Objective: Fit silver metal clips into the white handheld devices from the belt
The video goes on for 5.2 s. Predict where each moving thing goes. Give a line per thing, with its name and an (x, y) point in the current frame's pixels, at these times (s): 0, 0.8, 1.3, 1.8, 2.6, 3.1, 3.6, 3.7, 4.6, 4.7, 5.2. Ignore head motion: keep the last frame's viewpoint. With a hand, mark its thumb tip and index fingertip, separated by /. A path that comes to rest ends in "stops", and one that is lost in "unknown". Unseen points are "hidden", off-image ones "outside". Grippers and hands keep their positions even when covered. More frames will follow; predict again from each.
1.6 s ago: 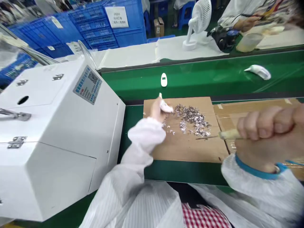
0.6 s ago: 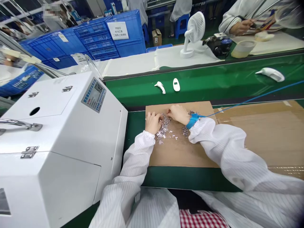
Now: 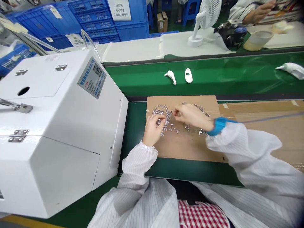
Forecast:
left hand: (164, 120)/(166, 120) (173, 135)/(176, 135) (169, 139)/(169, 141) (169, 144)/(171, 146) (162, 131)/(164, 131) (167, 133)/(168, 135) (163, 132)/(166, 132) (159, 132)/(162, 133) (157, 131)/(161, 131) stops
right hand: (176, 116)/(174, 117) (181, 139)/(179, 139) (184, 137)/(181, 138) (175, 137)/(174, 139) (172, 128)/(171, 130) (182, 137)/(182, 139) (184, 140)/(181, 140) (183, 140)/(182, 141) (186, 142)/(184, 144) (186, 141)/(182, 142) (172, 132)/(171, 135)

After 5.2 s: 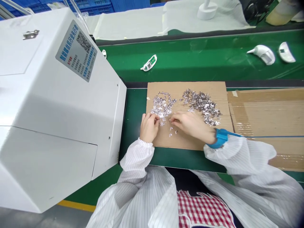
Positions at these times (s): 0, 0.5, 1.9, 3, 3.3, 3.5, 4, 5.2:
white handheld device: (150, 63) (150, 63) (150, 63) (150, 63) (150, 63) (150, 63) (209, 61) (150, 118)
left hand: (157, 120)/(160, 121) (156, 128)/(160, 126) (158, 126)/(159, 127) (158, 125)/(163, 130) (166, 122)/(167, 122) (165, 122)/(166, 124) (161, 123)/(165, 125) (148, 109)/(152, 105)
right hand: (173, 122)/(171, 124) (168, 120)/(168, 121) (167, 122)/(168, 124) (170, 119)/(169, 122) (177, 119)/(175, 122) (176, 121)/(174, 123) (205, 66)/(204, 63) (179, 127)/(177, 127)

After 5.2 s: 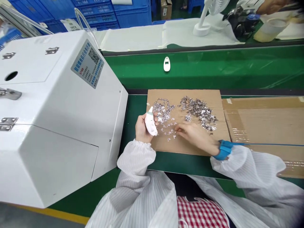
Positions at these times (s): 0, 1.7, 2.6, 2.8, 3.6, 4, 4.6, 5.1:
white handheld device: (151, 123) (175, 132) (190, 139) (191, 140) (186, 134) (185, 134) (186, 141) (187, 142)
screwdriver with cream handle: hidden hidden hidden hidden hidden hidden (218, 133) (204, 131)
left hand: (148, 115)/(152, 110) (166, 117)/(175, 121) (178, 122)/(187, 126) (183, 122)/(189, 127) (177, 119)/(177, 119) (177, 118)/(177, 118) (181, 126)/(185, 131) (182, 127)/(183, 132)
right hand: (178, 132)/(177, 132) (174, 137)/(171, 136) (209, 134)/(207, 134) (207, 133)/(205, 134) (190, 133)/(184, 130) (188, 135)/(183, 133) outside/(276, 132) (244, 98)/(230, 131)

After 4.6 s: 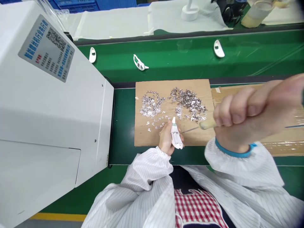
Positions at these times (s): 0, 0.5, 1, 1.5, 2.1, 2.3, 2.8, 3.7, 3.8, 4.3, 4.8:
white handheld device: (176, 135) (176, 136) (176, 136) (176, 135) (175, 135) (175, 134) (151, 49) (175, 43) (180, 42) stops
white handheld device: (140, 63) (140, 63) (140, 63) (140, 63) (140, 63) (140, 63) (140, 63) (206, 15) (196, 32) (175, 104) (152, 115)
screwdriver with cream handle: (205, 125) (191, 124) (188, 125) (188, 129) (184, 126) (203, 120) (231, 134) (218, 128) (216, 127) (207, 122) (213, 132)
left hand: (171, 119)/(176, 123) (173, 120)/(174, 125) (173, 118)/(176, 126) (173, 118)/(177, 126) (171, 120)/(177, 127) (173, 117)/(176, 123) (156, 44)/(153, 46) (178, 55)/(183, 42) (174, 62)/(178, 50) (167, 103)/(171, 98) (147, 103)/(155, 100)
right hand: outside/(260, 119) (230, 85)/(216, 121) (234, 91)/(216, 124) (235, 100)/(221, 133) (218, 105)/(206, 136) (284, 78)/(251, 121) (212, 104)/(213, 115) (205, 88)/(204, 90) (208, 83)/(208, 87) (187, 104)/(186, 103) (193, 111)/(192, 112)

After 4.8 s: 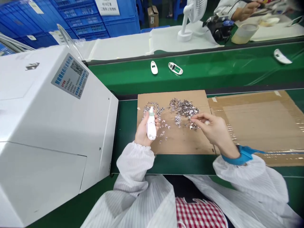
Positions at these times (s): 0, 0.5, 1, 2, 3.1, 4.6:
white handheld device: (152, 125) (148, 135) (154, 137) (178, 139) (146, 136) (177, 143)
left hand: (148, 113)/(155, 111) (148, 122)/(155, 118) (154, 125)/(163, 119) (173, 123)/(172, 119) (141, 124)/(145, 124) (177, 130)/(177, 133)
right hand: (191, 120)/(191, 121) (218, 141)/(219, 144) (214, 173)/(214, 175) (185, 138)/(181, 138) (167, 131)/(166, 133) unknown

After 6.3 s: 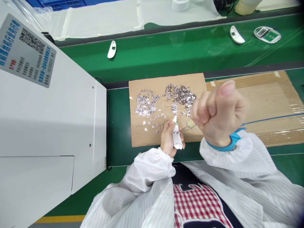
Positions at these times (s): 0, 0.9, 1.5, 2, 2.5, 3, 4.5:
white handheld device: (177, 134) (136, 50) (164, 30) stops
screwdriver with cream handle: (190, 124) (191, 114) (212, 111) (200, 125) (188, 117) (182, 129) (183, 127)
left hand: (175, 120)/(175, 122) (146, 55)/(138, 47) (191, 91)/(192, 93) (178, 109)/(179, 116) (169, 116)/(170, 124) (119, 110)/(124, 112) (123, 109)/(127, 111)
right hand: (231, 77)/(211, 112) (186, 111)/(185, 114) (195, 91)/(191, 90) (179, 107)/(176, 105) (172, 115)/(172, 118) (169, 128)/(173, 131) (168, 126)/(174, 129)

